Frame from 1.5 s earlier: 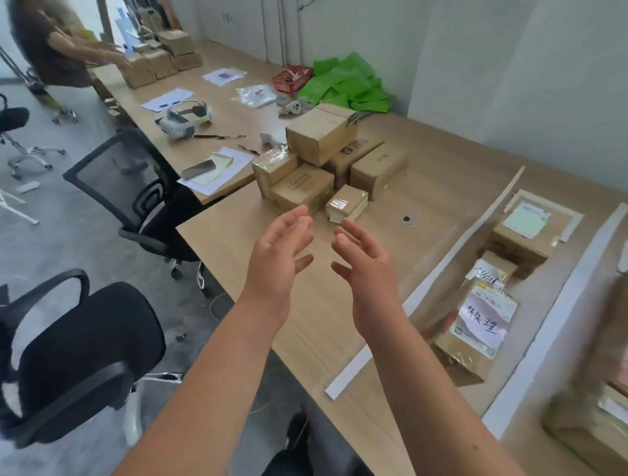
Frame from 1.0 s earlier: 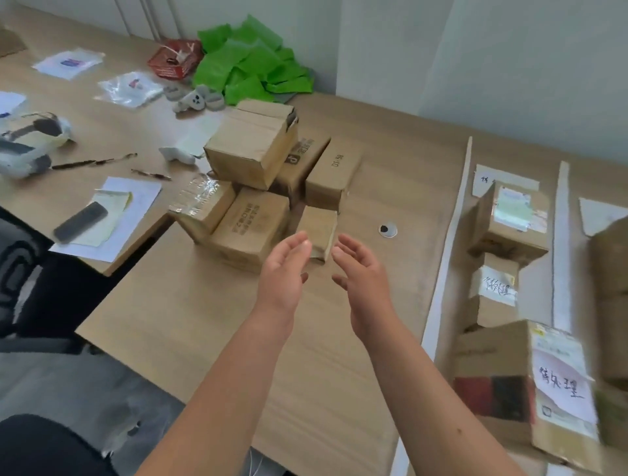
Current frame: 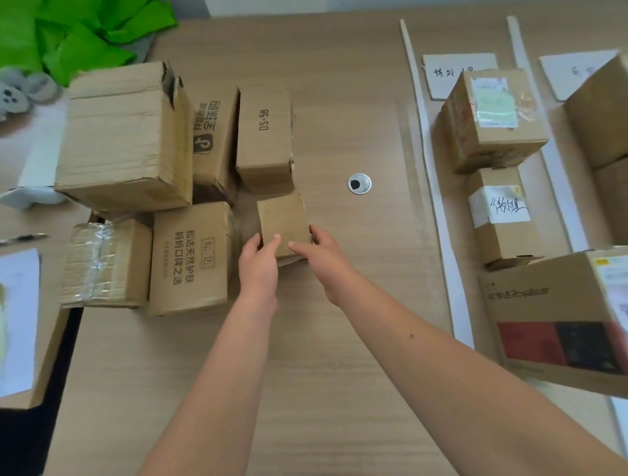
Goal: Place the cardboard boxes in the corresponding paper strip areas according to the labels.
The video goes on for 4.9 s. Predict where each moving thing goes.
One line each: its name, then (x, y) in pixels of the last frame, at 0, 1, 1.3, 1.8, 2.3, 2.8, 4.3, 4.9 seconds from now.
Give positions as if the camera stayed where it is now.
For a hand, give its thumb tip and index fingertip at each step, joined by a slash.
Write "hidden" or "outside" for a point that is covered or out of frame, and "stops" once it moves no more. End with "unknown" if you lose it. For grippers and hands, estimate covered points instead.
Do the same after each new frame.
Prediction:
small cardboard box with white 已完成 label: (285, 226) outside hidden hidden hidden hidden hidden hidden
left hand: (278, 236)/(265, 231) outside unknown
right hand: (286, 247)/(294, 230) outside unknown

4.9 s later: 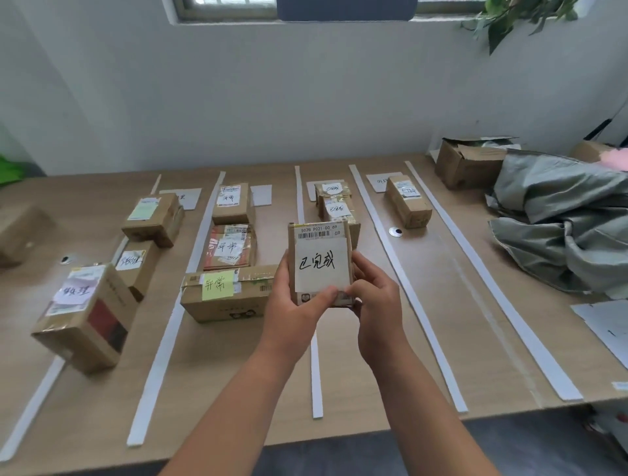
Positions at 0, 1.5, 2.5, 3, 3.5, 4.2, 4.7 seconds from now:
small cardboard box with white 已完成 label: (321, 263) (348, 256) stops
left hand: (332, 291)/(307, 249) (348, 253)/(337, 249) (214, 254)/(222, 248) outside outside outside outside
right hand: (346, 292)/(342, 253) (365, 265)/(354, 257) (266, 265)/(259, 248) outside outside outside outside

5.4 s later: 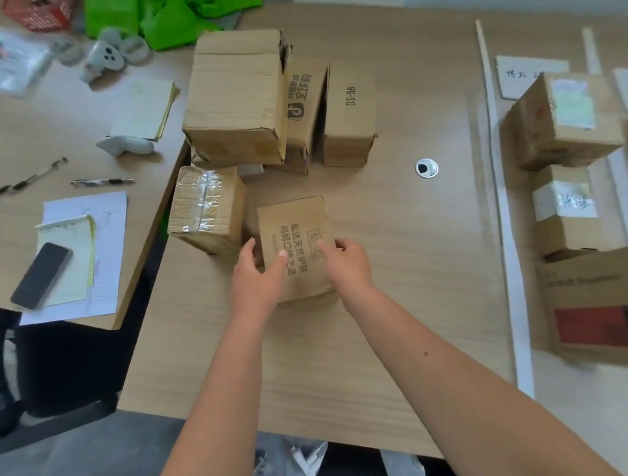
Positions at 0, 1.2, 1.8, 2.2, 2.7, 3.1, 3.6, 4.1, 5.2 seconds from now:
printed cardboard box with green note: (296, 248) outside outside hidden hidden hidden hidden hidden outside
left hand: (286, 248)/(254, 237) outside unknown
right hand: (315, 238)/(320, 247) outside unknown

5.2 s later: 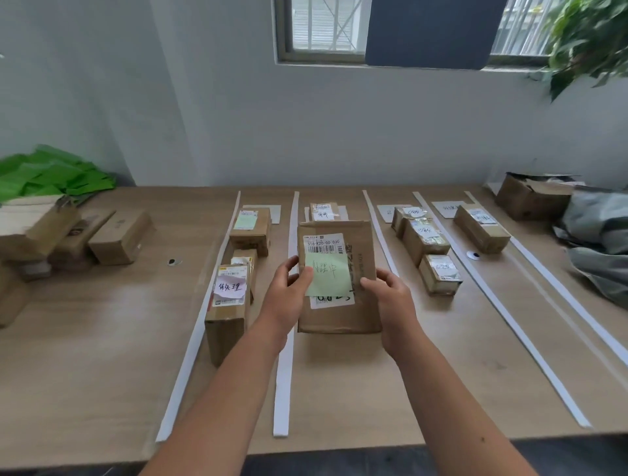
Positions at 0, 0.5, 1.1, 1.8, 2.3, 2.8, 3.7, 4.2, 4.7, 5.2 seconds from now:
printed cardboard box with green note: (338, 277) (342, 303) (436, 328) outside (610, 303) (546, 268) (525, 253) (535, 258) (535, 258) hidden
left hand: (308, 264)/(302, 254) (316, 292)/(308, 285) (410, 310)/(401, 303) (590, 320)/(575, 314) (580, 295)/(564, 294) (531, 264)/(518, 266) (513, 249)/(494, 252) (552, 223)/(539, 219) (546, 234)/(525, 224) (467, 329)/(413, 313)
right hand: (358, 281)/(361, 271) (365, 307)/(369, 299) (463, 341)/(464, 334) outside outside (566, 271)/(563, 267) (539, 249)/(536, 252) (569, 222)/(560, 217) (555, 231)/(535, 219) (488, 321)/(442, 284)

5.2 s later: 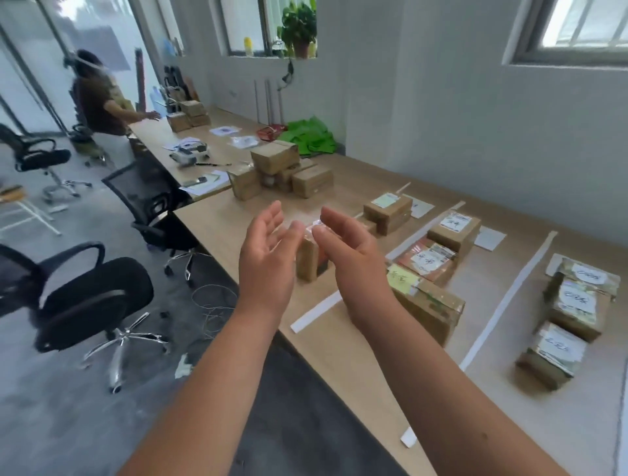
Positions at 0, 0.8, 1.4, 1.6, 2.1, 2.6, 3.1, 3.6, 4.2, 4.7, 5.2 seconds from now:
taped cardboard box with white 处理中 label: (243, 181) (243, 181) (243, 181) (243, 181) (243, 181) (243, 181) (244, 179) (248, 175) (257, 164) (245, 106) (230, 73)
left hand: (297, 220)/(281, 198) (190, 169)/(183, 166) (191, 145)/(188, 141) (190, 141)/(190, 138) (211, 144)/(211, 142) (228, 155)/(229, 155) (238, 164)/(241, 167) (238, 161)/(242, 162) (241, 155)/(246, 150) (223, 98)/(234, 91) (197, 51)/(226, 66)
right hand: (315, 227)/(322, 206) (224, 169)/(228, 164) (214, 155)/(220, 152) (208, 149)/(216, 147) (220, 147)/(231, 149) (235, 161)/(246, 168) (239, 166)/(247, 172) (242, 168)/(247, 168) (247, 160)/(256, 157) (239, 110)/(246, 101) (234, 63)/(244, 69)

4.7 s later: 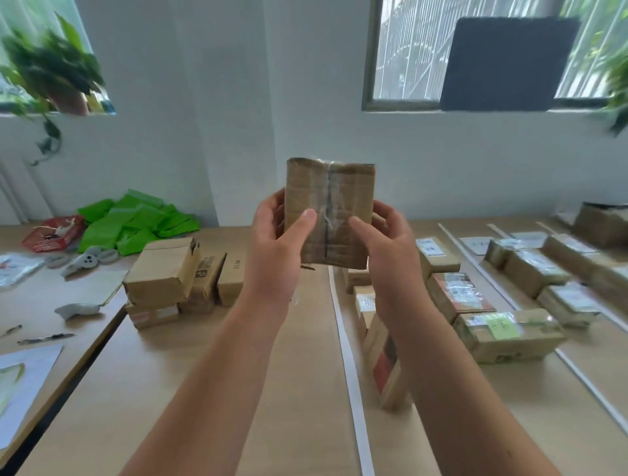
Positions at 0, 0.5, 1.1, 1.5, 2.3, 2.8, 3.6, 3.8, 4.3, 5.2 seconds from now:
taped cardboard box with white 处理中 label: (330, 213) (306, 159) (307, 171) (317, 161) (323, 162) (328, 155) (369, 188) (391, 206) (519, 292) outside
left hand: (310, 214)/(298, 192) (235, 118)/(269, 145) (236, 127)/(269, 145) (249, 137)/(284, 142) (261, 148)/(274, 162) (284, 164)/(245, 117) (323, 182)/(333, 163) (346, 201)/(356, 182) (465, 269)/(479, 245) outside
right hand: (352, 225)/(358, 206) (394, 139)/(356, 147) (363, 142)/(338, 155) (377, 146)/(347, 149) (337, 183)/(361, 155) (338, 180)/(362, 143) (390, 188)/(387, 177) (430, 204)/(415, 200) (581, 304)/(567, 282) outside

